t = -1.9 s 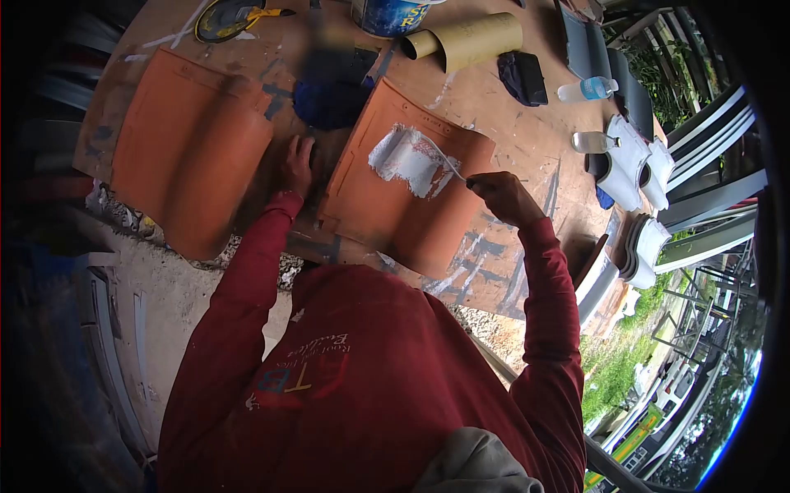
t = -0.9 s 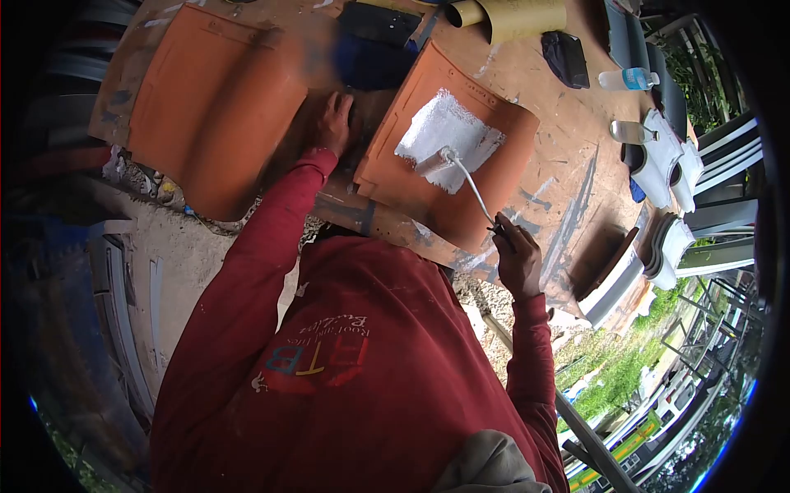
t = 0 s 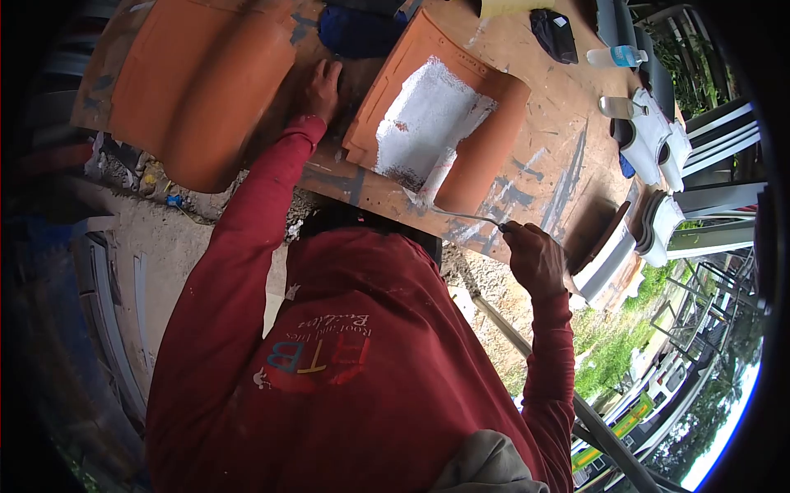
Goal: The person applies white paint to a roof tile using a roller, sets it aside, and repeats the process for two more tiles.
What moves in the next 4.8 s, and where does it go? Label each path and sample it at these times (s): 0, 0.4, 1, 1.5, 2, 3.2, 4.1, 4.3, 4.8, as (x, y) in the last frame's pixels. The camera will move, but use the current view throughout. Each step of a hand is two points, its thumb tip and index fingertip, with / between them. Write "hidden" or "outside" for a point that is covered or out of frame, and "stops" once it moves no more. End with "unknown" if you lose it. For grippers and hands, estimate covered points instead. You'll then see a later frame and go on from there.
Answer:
small paint roller with black handle: (467, 216) (410, 189) (395, 188) (395, 199) (435, 212) (418, 190) (513, 224) (504, 239) (537, 165)
curved terracotta roof tile: (436, 121) (436, 121) (436, 121) (436, 121) (436, 121) (436, 121) (432, 119) (452, 119) (498, 115)
left hand: (334, 71)/(340, 58) (342, 72)/(338, 58) (338, 73)/(338, 58) (336, 70)/(338, 57) (336, 70)/(340, 57) (345, 75)/(338, 60) (347, 103)/(361, 129) (364, 83)/(389, 125) outside/(456, 36)
right hand: (511, 230)/(508, 226) (457, 206)/(451, 202) (440, 208)/(439, 200) (439, 230)/(437, 231) (480, 224)/(475, 216) (462, 207)/(462, 199) (496, 276)/(495, 276) (494, 289)/(484, 291) (535, 245)/(517, 237)

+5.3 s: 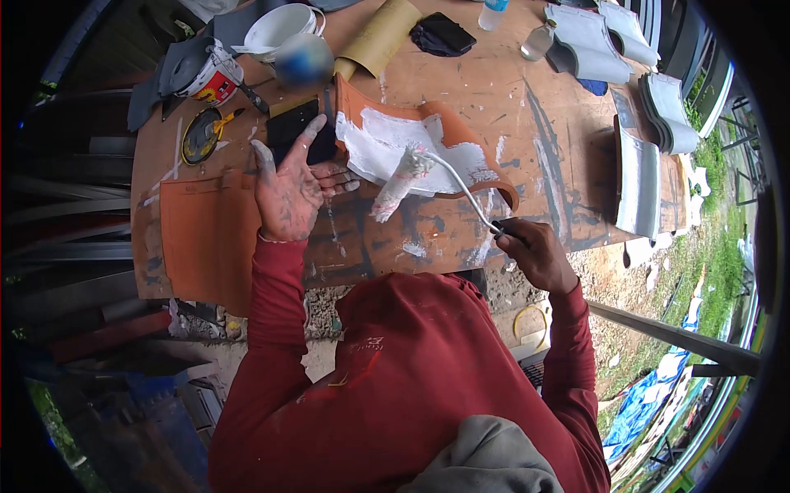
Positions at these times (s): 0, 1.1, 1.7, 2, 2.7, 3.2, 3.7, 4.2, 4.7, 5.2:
small paint roller with black handle: (459, 185) (542, 203) (527, 219) (535, 240) (544, 265) (507, 238) (471, 132) (493, 224) (474, 233) (486, 258)
curved terracotta roof tile: (416, 147) (416, 148) (417, 153) (417, 155) (406, 175) (398, 182) stops
left hand: (246, 138)/(325, 118) (249, 139)/(325, 121) (256, 135)/(328, 123) (251, 143)/(323, 131) (278, 192)/(325, 186) (280, 210)/(286, 200) (305, 212)/(296, 202) stops
right hand: (500, 236)/(502, 231) (571, 243)/(568, 246) (539, 261)/(529, 263) (540, 280)/(534, 280) (549, 301)/(546, 305) (519, 281)/(516, 270) (467, 167)/(464, 162) (494, 270)/(488, 261) (485, 283)/(484, 268) (493, 311)/(493, 295)

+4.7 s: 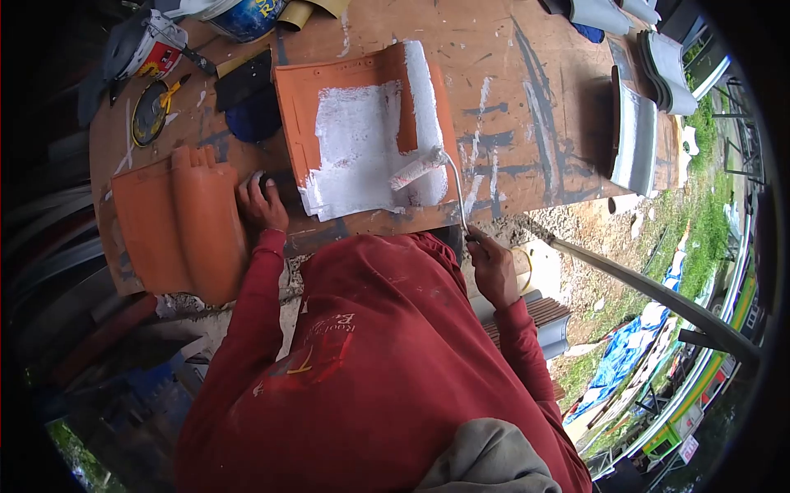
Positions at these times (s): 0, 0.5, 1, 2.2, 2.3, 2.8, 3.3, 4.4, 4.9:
small paint roller with black handle: (459, 189) (473, 216) (426, 77) (406, 76) (401, 70) (442, 201) (417, 61) (459, 184) (439, 82)
right hand: (473, 245)/(471, 228) (483, 275)/(482, 257) (442, 124)/(439, 111) (428, 123)/(426, 104) (425, 117)/(423, 98) (456, 250)/(457, 231) (422, 111)/(423, 103) (462, 244)/(463, 227) (446, 127)/(441, 119)

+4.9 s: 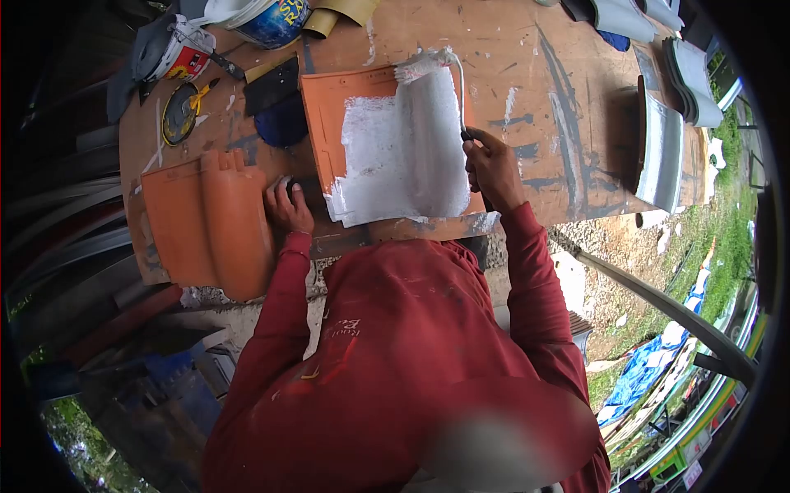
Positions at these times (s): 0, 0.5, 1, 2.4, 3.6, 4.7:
small paint roller with black handle: (462, 94) (495, 243) (486, 239) (512, 244) (494, 102) (503, 145)
curved terracotta roof tile: (390, 145) (390, 145) (396, 141) (400, 140) (398, 140) (406, 143)
left hand: (296, 182)/(289, 174) (286, 144)/(298, 142) (300, 126)/(320, 126) (303, 111)/(307, 118) stops
right hand: (468, 140)/(464, 131) (496, 293)/(492, 280) (497, 293)/(499, 272) (520, 295)/(515, 280) (510, 141)/(497, 136) (525, 181)/(508, 182)

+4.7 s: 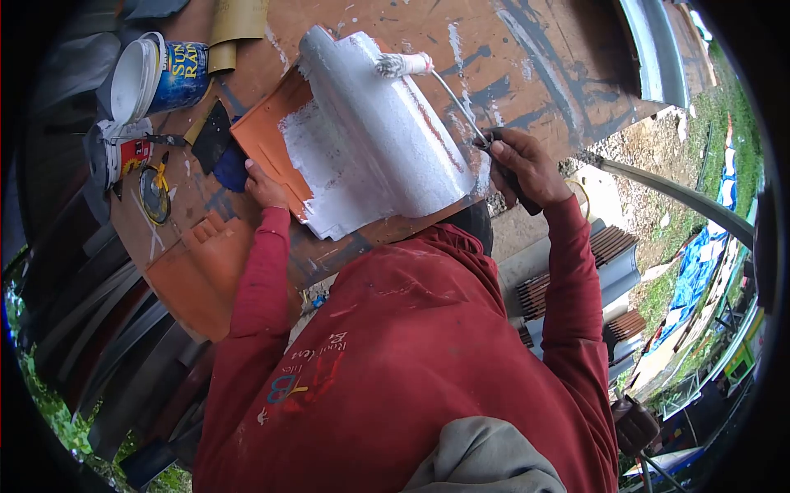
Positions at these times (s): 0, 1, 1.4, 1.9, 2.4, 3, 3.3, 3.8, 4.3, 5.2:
small paint roller with black handle: (457, 102) (460, 102) (480, 131) (402, 59) (418, 118) (274, 112) (341, 101) (264, 98) (300, 80) (319, 62)
curved terracotta roof tile: (355, 138) (357, 138) (342, 141) (345, 141) (311, 159) stops
left hand: (245, 156)/(254, 155) (245, 154)/(253, 154) (246, 154)/(265, 154) (247, 153)/(275, 163) (270, 203)/(259, 201) stops
right hand: (497, 137)/(480, 143) (491, 147)/(480, 147) (511, 185)/(503, 179) (432, 86)/(428, 93) (478, 176)/(470, 156) (347, 147)/(317, 118) (363, 55)/(354, 48) (298, 87)/(315, 94) (339, 86)/(357, 98) (363, 72)/(384, 85)

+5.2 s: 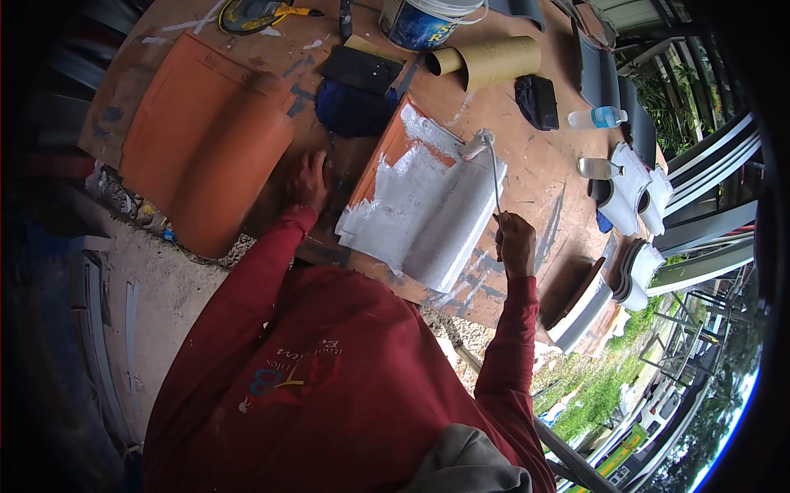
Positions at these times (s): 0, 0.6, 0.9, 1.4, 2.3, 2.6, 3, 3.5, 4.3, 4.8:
small paint roller with black handle: (495, 173) (474, 221) (426, 184) (470, 202) (403, 138) (410, 138) (433, 132) (444, 152) (397, 142) (360, 264)
right hand: (505, 209)/(496, 220) (513, 237)/(516, 233) (476, 193)/(478, 187) (510, 209)/(510, 206) (403, 168)/(399, 174) (410, 171)/(404, 175) (437, 179)/(422, 175) (441, 202)/(426, 198) (397, 177)/(386, 183) (385, 296)/(378, 297)

